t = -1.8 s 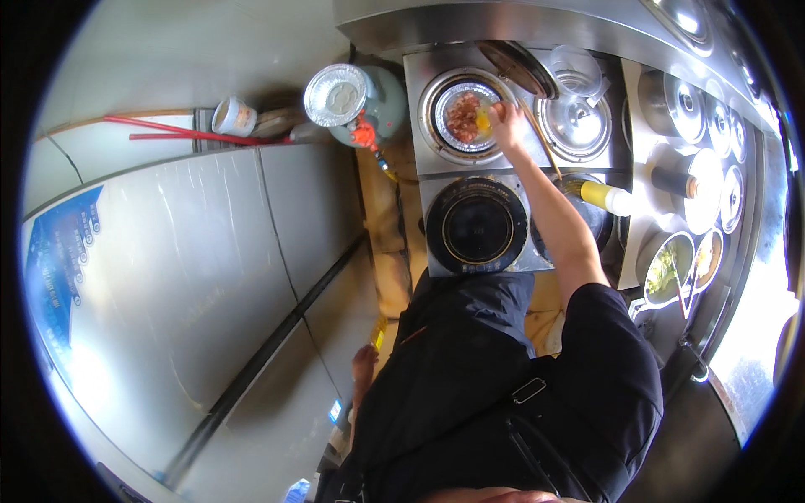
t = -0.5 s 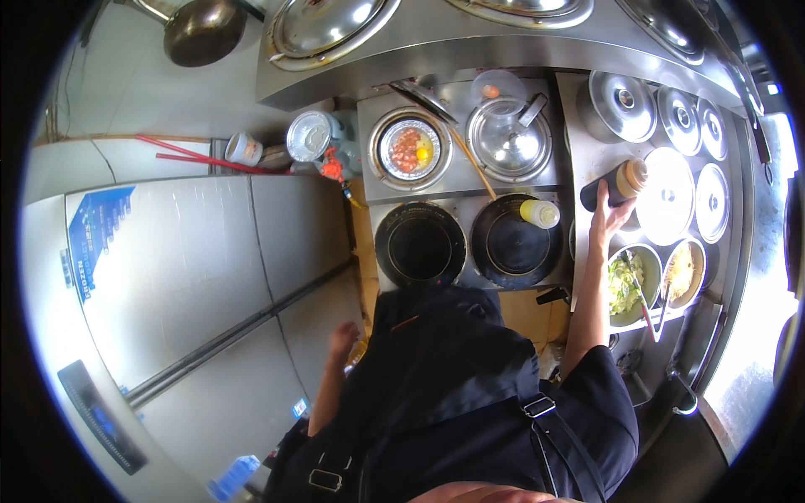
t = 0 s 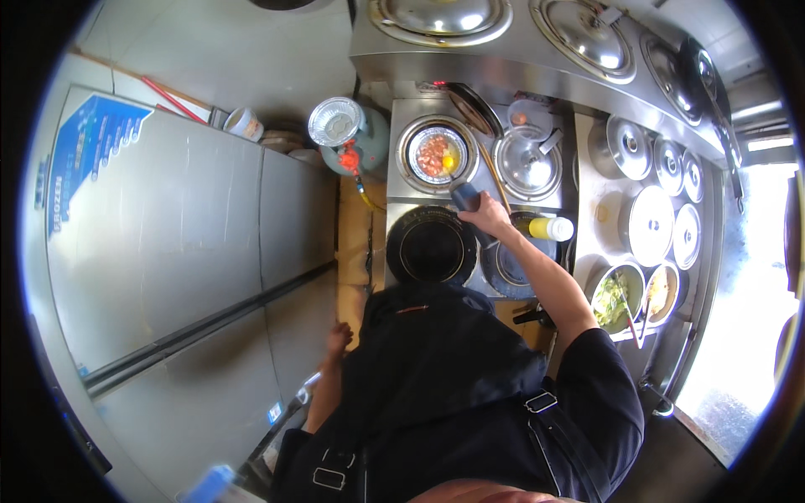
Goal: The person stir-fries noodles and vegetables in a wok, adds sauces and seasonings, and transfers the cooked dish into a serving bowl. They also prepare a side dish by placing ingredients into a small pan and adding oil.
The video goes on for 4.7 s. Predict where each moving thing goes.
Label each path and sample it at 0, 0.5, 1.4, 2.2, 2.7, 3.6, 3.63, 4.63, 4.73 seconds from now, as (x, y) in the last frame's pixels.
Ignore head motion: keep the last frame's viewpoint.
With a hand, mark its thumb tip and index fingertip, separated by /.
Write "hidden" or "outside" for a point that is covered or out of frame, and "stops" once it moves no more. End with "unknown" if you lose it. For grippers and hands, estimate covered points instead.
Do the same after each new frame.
dark sauce squeeze bottle: (472, 202) (477, 191) (478, 213) (476, 202) (479, 212) (472, 209) (472, 210) (620, 205) (614, 201)
hinged steel cooker lid: (474, 109) (474, 109) (474, 109) (474, 109) (474, 109) (474, 109) (474, 109) (475, 117) (459, 128)
left hand: (349, 325)/(350, 324) (350, 341)/(350, 339) (351, 330)/(348, 329) (348, 325)/(345, 325) (351, 324)/(347, 326) (341, 319)/(341, 321) (339, 318)/(339, 321) (457, 127)/(478, 113) (444, 138)/(452, 133)
right hand: (462, 214)/(483, 197) (463, 197)/(481, 182) (463, 216)/(483, 204) (461, 203)/(481, 194) (465, 214)/(486, 203) (457, 210)/(479, 199) (457, 211)/(478, 200) (603, 198)/(626, 204) (600, 196)/(621, 203)

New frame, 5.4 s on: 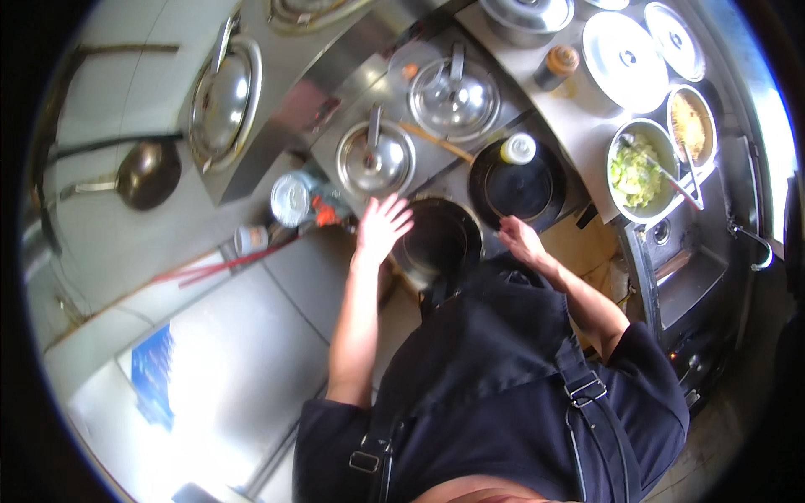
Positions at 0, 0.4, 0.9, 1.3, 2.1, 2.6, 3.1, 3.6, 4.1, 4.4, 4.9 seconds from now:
white wiping rag: hidden hidden (542, 476) (540, 477) (545, 466) (587, 447) (574, 458) stops
left hand: (379, 205)/(396, 195) (439, 262)/(432, 245) (467, 320)/(469, 309) (542, 362)/(546, 351) (538, 450)/(542, 440) (584, 432)/(589, 431) (560, 450)/(574, 450) (548, 369)/(549, 362) (438, 333)/(440, 334) (473, 322)/(475, 322) (487, 320)/(489, 318)
right hand: (502, 233)/(504, 222) (530, 245)/(532, 235) (546, 389)/(551, 385) (536, 447)/(539, 455) (532, 465)/(531, 461) (542, 464)/(539, 464) (533, 459)/(531, 455) (577, 435)/(578, 430) (607, 369)/(608, 360) (653, 234)/(653, 220) (672, 51)/(671, 42)

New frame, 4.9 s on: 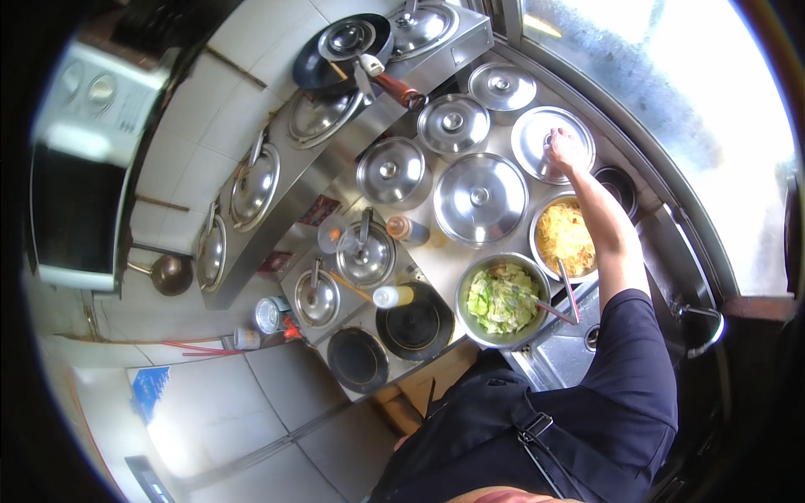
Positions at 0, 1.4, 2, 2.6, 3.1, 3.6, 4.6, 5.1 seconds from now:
round steel lid with knob: (552, 143) (493, 216) stops
long steel ladle: hidden (635, 481) (632, 475) (619, 278) (573, 204) (580, 207) (629, 483) (621, 482)
left hand: (414, 428)/(416, 426) (402, 373)/(402, 376) (470, 399)/(472, 393) (445, 369)/(447, 365) (421, 374)/(425, 372) (427, 359)/(430, 359) (464, 345)/(463, 348) (519, 428)/(521, 426)
right hand: (553, 148)/(554, 136) (614, 495)/(627, 497) outside (607, 372)/(608, 361) (585, 260)/(583, 253) (598, 258)/(597, 255) outside outside

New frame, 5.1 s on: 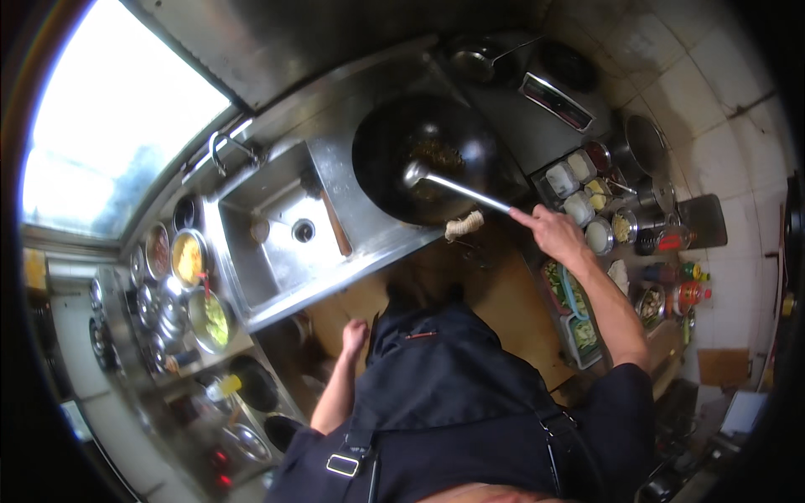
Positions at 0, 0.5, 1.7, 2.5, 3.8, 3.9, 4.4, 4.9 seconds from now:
long steel ladle: (468, 194) (484, 226) (484, 171) (507, 183) (491, 175) (486, 174) (468, 194) (487, 169)
left hand: (365, 325)/(368, 322) (458, 224)/(469, 227) (445, 219)/(450, 222) (463, 252)/(470, 257) (446, 222)/(448, 220) (447, 221)/(450, 220) (447, 233)/(459, 234) (455, 252)/(457, 253)
right hand: (539, 228)/(518, 206) (543, 271)/(529, 240) (540, 210)/(525, 185) (580, 223)/(559, 191) (541, 219)/(530, 197) (535, 208)/(523, 194) (519, 219)/(503, 206) (545, 213)/(529, 187)

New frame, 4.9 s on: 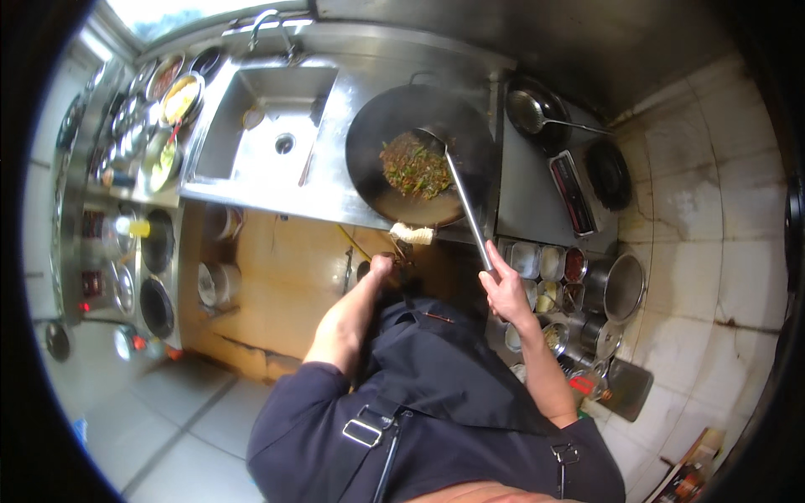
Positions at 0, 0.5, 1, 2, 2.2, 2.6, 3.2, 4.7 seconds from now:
pressure cooker pot: hidden hidden hidden (294, 207) (299, 229) (284, 259) (201, 273) (120, 84)
pressure cooker lid with black handle: hidden hidden hidden (292, 201) (295, 222) (284, 253) (204, 265) (255, 120)
left hand: (393, 254)/(394, 256) (333, 309)/(332, 304) (274, 325)/(277, 321) (291, 252)/(292, 249) (311, 256)/(313, 255) (294, 284)/(292, 286) (217, 320)/(215, 325) (119, 123)/(115, 127)
right hand: (484, 275)/(488, 244) (460, 266)/(463, 243) (309, 301)/(315, 292) (305, 226)/(307, 227) (309, 258)/(311, 259) (295, 286)/(299, 284) (221, 325)/(229, 318) (238, 170)/(242, 172)

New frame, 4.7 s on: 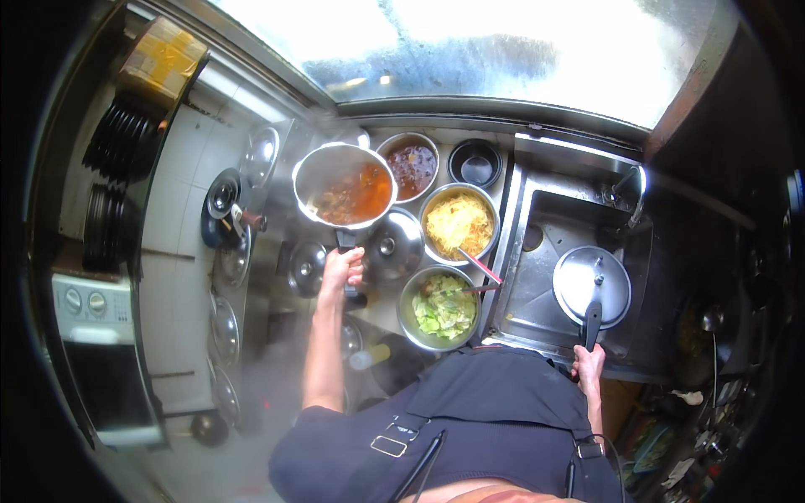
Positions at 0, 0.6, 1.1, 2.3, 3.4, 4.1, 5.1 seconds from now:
pressure cooker pot: (345, 186) (343, 167) (345, 168) (348, 170) (352, 190) (475, 287) (499, 433)
pressure cooker lid with black handle: (591, 287) (582, 273) (580, 276) (573, 277) (565, 260) (475, 287) (501, 437)
left hand: (362, 252)/(355, 258) (355, 222)/(350, 226) (355, 222)/(350, 226) (355, 222)/(348, 227) (378, 261)/(378, 258) (487, 369)/(484, 367) (508, 470)/(507, 470)
right hand: (579, 347)/(584, 350) (572, 334)/(578, 336) (570, 335)/(575, 337) (565, 336)/(570, 339) (565, 353)/(571, 353) (502, 384)/(510, 382) (510, 479)/(508, 484)

